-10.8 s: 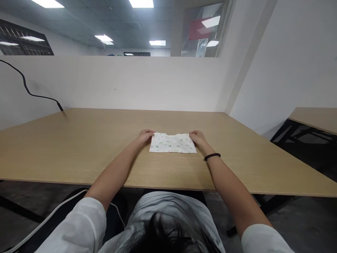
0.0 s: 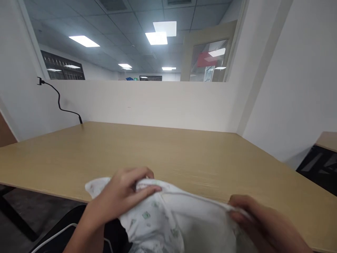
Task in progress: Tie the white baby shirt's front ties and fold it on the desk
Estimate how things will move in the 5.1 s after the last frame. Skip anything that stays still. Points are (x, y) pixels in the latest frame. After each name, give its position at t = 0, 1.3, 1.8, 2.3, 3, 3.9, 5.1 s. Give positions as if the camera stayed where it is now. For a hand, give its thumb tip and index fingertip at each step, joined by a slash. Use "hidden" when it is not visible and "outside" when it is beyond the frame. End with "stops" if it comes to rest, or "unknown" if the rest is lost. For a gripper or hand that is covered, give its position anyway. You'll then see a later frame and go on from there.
white patterned baby shirt: (171, 218) (183, 180) (183, 181) (184, 180) (184, 181) (184, 180) (182, 178)
left hand: (158, 185)/(153, 186) (171, 160)/(176, 156) (174, 165)/(175, 167) (177, 169)/(180, 165) (179, 168)/(179, 168) (182, 171)/(184, 165) (176, 163)/(175, 164)
right hand: (230, 214)/(228, 215) (182, 170)/(189, 170) (184, 165)/(186, 165) (184, 165)/(185, 165) (184, 166)/(185, 166) (185, 163)/(189, 163) (182, 165)/(183, 165)

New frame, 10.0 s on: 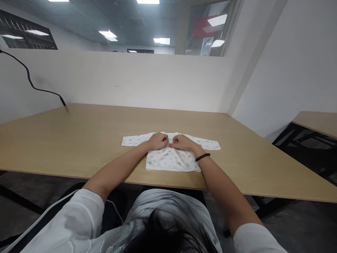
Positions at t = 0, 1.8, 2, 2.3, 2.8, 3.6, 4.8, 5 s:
left hand: (166, 143)/(166, 145) (171, 148)/(170, 149) (171, 147)/(167, 149) (171, 147)/(168, 149) (169, 148)/(168, 149) (169, 148)/(167, 149) (167, 146)/(166, 146) (168, 148)/(167, 149)
right hand: (170, 147)/(176, 146) (175, 146)/(175, 147) (175, 146)/(175, 147) (175, 146)/(175, 147) (174, 146)/(175, 148) (174, 147)/(175, 147) (169, 154)/(177, 151) (174, 152)/(178, 149)

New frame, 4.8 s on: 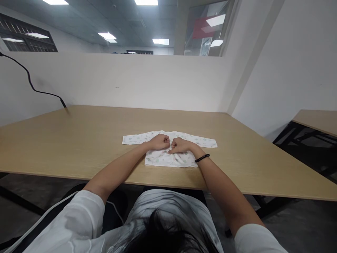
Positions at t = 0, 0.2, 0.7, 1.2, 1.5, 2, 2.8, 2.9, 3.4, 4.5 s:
left hand: (167, 146)/(167, 146) (168, 149)/(167, 149) (170, 153)/(171, 152) (172, 154)/(172, 153) (172, 154)/(171, 153) (172, 155)/(169, 153) (171, 152)/(170, 152) (170, 153)/(169, 153) (174, 148)/(176, 139) (177, 152)/(176, 137)
right hand: (170, 154)/(177, 151) (174, 152)/(178, 149) (170, 155)/(178, 148) (175, 152)/(179, 150) (174, 153)/(177, 152) (175, 153)/(176, 153) (175, 153)/(177, 152) (175, 153)/(176, 153) (175, 150)/(177, 149) (177, 138)/(175, 139)

